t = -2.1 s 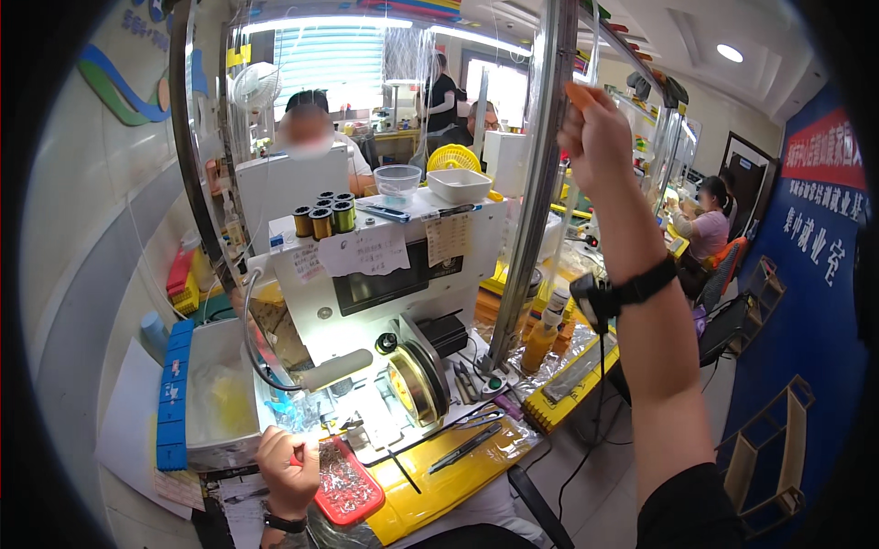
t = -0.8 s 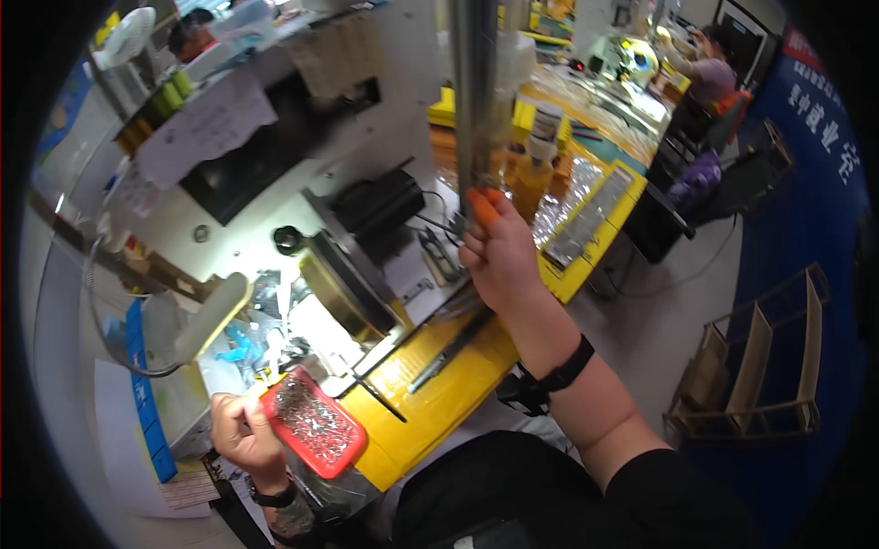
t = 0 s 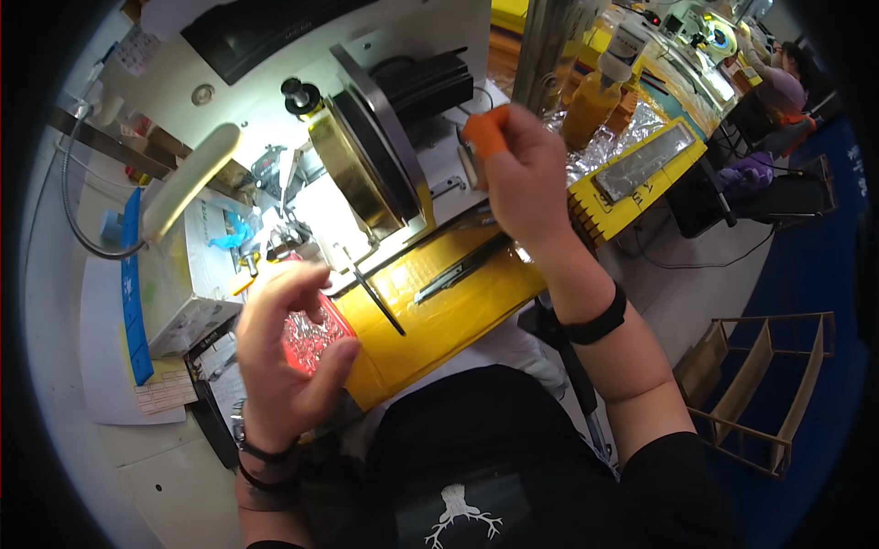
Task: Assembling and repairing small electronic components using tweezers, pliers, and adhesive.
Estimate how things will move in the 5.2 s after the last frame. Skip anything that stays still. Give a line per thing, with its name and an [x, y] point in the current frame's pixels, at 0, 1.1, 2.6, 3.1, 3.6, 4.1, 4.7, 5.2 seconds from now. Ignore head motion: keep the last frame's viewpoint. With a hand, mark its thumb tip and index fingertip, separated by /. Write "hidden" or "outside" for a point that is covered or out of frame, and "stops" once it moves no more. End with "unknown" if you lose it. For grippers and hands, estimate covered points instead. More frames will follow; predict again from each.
black utility knife: [464, 266] [464, 266] [390, 377] [387, 389] [395, 386] stops
blue thread snips: [483, 223] [483, 223] [491, 239] [440, 320] [395, 338] [402, 334] stops
left hand: [351, 337]/[316, 276] [243, 330]/[240, 346] [384, 375]/[385, 345] [384, 391]/[379, 347] [396, 390]/[387, 347] [404, 395]/[396, 357] stops
right hand: [467, 133]/[465, 143] [439, 168]/[433, 165] [523, 247]/[513, 225] [456, 338]/[470, 309] [404, 369]/[418, 346] [413, 357]/[428, 340] [413, 367]/[425, 348] [412, 360]/[427, 345]

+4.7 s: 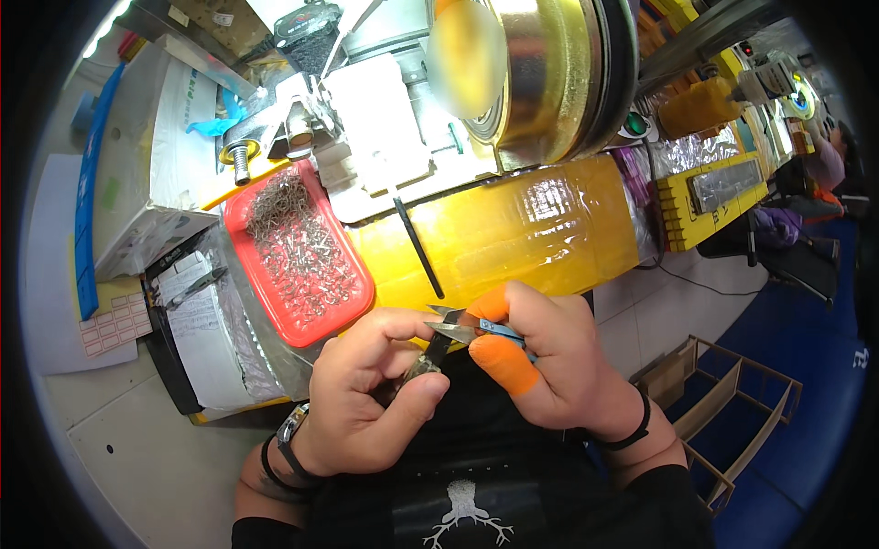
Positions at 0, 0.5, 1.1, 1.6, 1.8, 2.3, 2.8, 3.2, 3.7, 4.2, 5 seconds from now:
black utility knife: [423, 366] [417, 359] [415, 359] [414, 358] [412, 361] [409, 365] [411, 372] [419, 361] [422, 360] [387, 334] [355, 326]
blue thread snips: [483, 328] [479, 319] [480, 320] [480, 320] [479, 321] [476, 325] [513, 265] [490, 323] [487, 320] [507, 322] [486, 346]
left hand: [435, 377]/[434, 329] [432, 371]/[424, 323] [428, 370]/[419, 316] [427, 368]/[416, 316] [427, 370]/[416, 317] [412, 373]/[413, 318] [421, 377]/[413, 319] [433, 374]/[421, 320] [433, 378]/[421, 331] [396, 355]/[410, 308] [425, 341]/[417, 350]
right hand: [464, 352]/[476, 323] [461, 339]/[480, 319] [465, 334]/[483, 319] [463, 339]/[482, 320] [462, 341]/[481, 321] [462, 340]/[479, 324] [496, 296]/[508, 289] [477, 345]/[486, 332] [479, 334]/[491, 324] [478, 346]/[507, 309] [472, 374]/[498, 341]

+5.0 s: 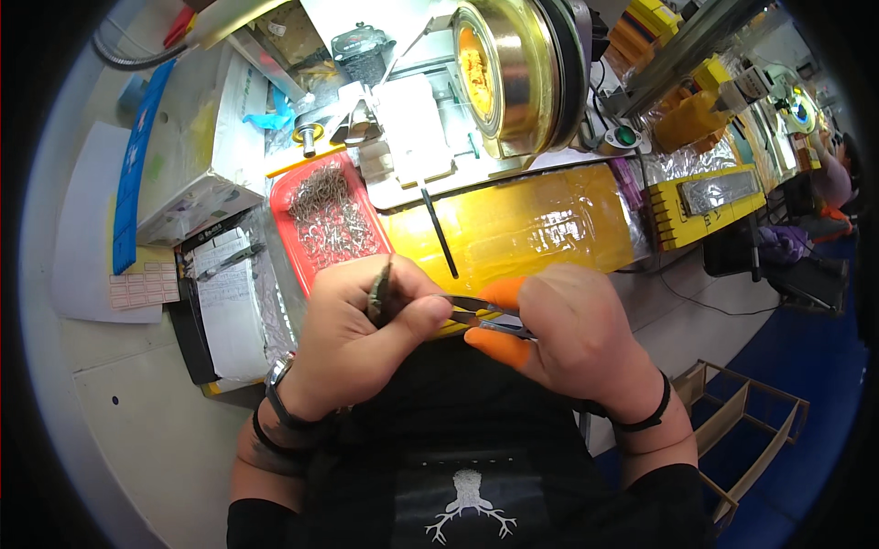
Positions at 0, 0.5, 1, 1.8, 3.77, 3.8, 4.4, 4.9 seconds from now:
black utility knife: [379, 298] [110, 167] [139, 141] [113, 156] [610, 235] [606, 235] [598, 222] [598, 222]
blue thread snips: [492, 317] [582, 235] [585, 225] [565, 230] [523, 228] stops
left hand: [440, 303]/[432, 311] [139, 128]/[149, 130] [158, 124]/[155, 142] [138, 136]/[126, 168] [309, 236]/[305, 225] [291, 221]/[285, 213] [273, 191]/[262, 184] [282, 196]/[273, 193]
right hand: [478, 337]/[501, 305] [575, 249]/[585, 218] [603, 247]/[595, 208] [566, 248]/[568, 218] [611, 257]/[617, 234] [613, 253]/[619, 228] [387, 130]/[384, 114] [369, 170]/[367, 168]

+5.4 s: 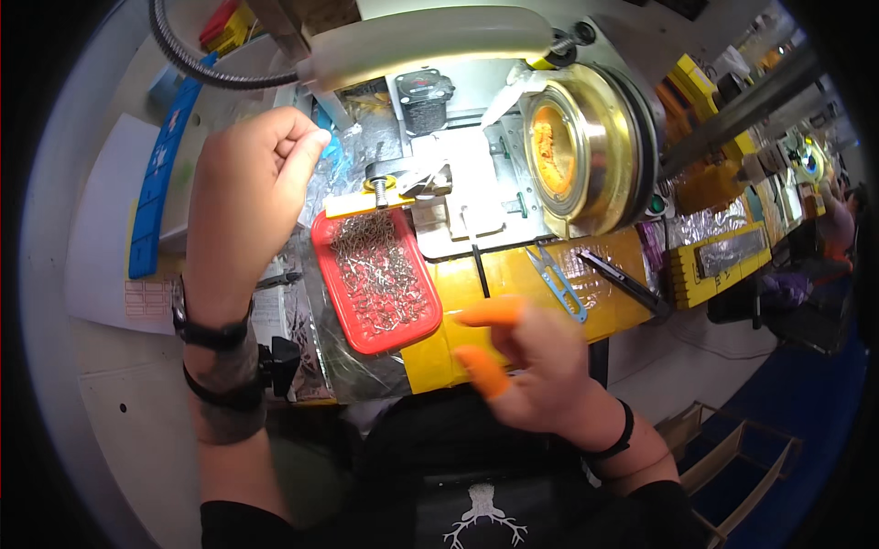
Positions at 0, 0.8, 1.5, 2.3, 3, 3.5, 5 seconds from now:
small metal hook: hidden hidden hidden [361, 291] [374, 296] [402, 273] [444, 159]
left hand: [316, 137]/[303, 155] [214, 216]/[208, 198] [360, 291]/[359, 269] [355, 299]/[356, 284] [361, 303]/[360, 296] [394, 273]/[378, 269] [406, 166]/[411, 152]
right hand: [457, 356]/[465, 323] [596, 294]/[601, 284] [596, 295]/[599, 286] [373, 315]/[374, 296] [384, 313]/[396, 304] [410, 285]/[415, 267] [456, 162]/[459, 168]

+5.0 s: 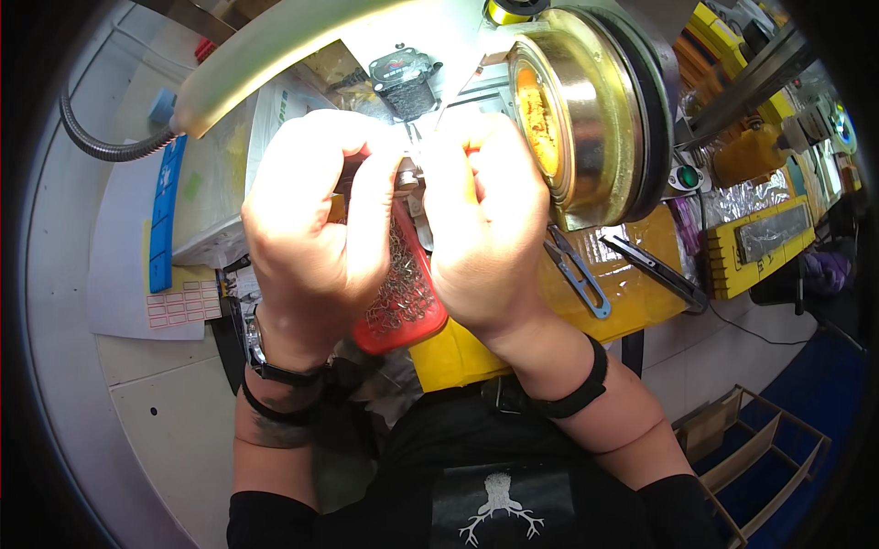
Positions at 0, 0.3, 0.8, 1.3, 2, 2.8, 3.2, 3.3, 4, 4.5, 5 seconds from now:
left hand: [370, 162]/[371, 146] [359, 200]/[385, 151] [377, 217]/[390, 153] [365, 214]/[381, 152] [385, 227]/[373, 130] [353, 208]/[350, 143] [365, 149]/[377, 138] [362, 146]/[373, 139] [364, 148]/[365, 143] [374, 147]/[371, 133] [380, 148]/[375, 142]
right hand: [424, 150]/[428, 155] [433, 148]/[422, 147] [437, 144]/[423, 140] [435, 145]/[424, 139] [430, 146]/[425, 155] [435, 148]/[430, 155] [429, 151]/[430, 164] [429, 151]/[432, 162] [414, 188]/[431, 188] [404, 193]/[416, 218] [408, 180]/[403, 209]

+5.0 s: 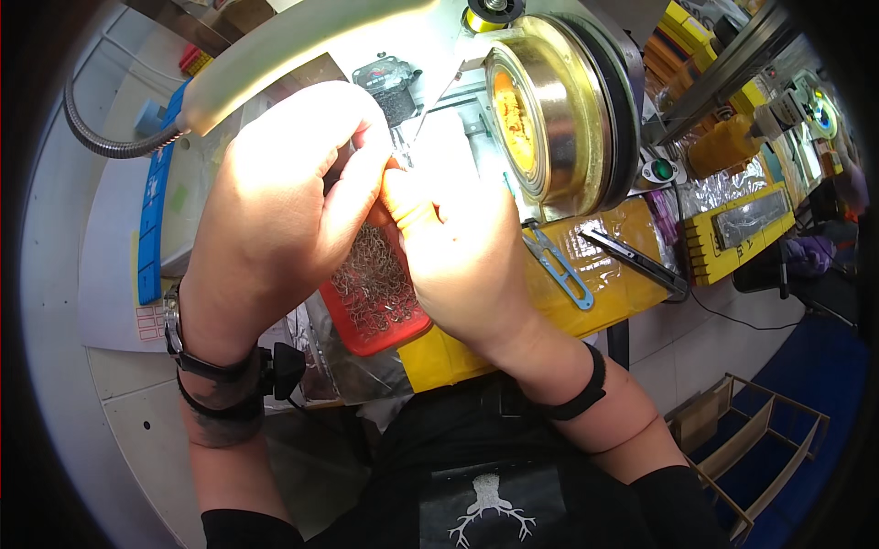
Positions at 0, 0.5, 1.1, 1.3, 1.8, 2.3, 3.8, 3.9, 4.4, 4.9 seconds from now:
left hand: [369, 149]/[364, 144] [364, 153]/[363, 140] [361, 202]/[363, 153] [363, 229]/[374, 160] [379, 240]/[376, 154] [399, 247]/[378, 150] [513, 266]/[489, 243] [482, 259]/[458, 247] [295, 193]/[286, 218] [284, 188]/[276, 211]
right hand: [396, 180]/[390, 209] [405, 183]/[407, 202] [409, 159]/[413, 154] [404, 160]/[411, 153] [410, 159]/[412, 156] [412, 156]/[415, 154] [681, 134]/[664, 104] [671, 123]/[656, 97] [660, 111]/[653, 95] [664, 107]/[647, 88]

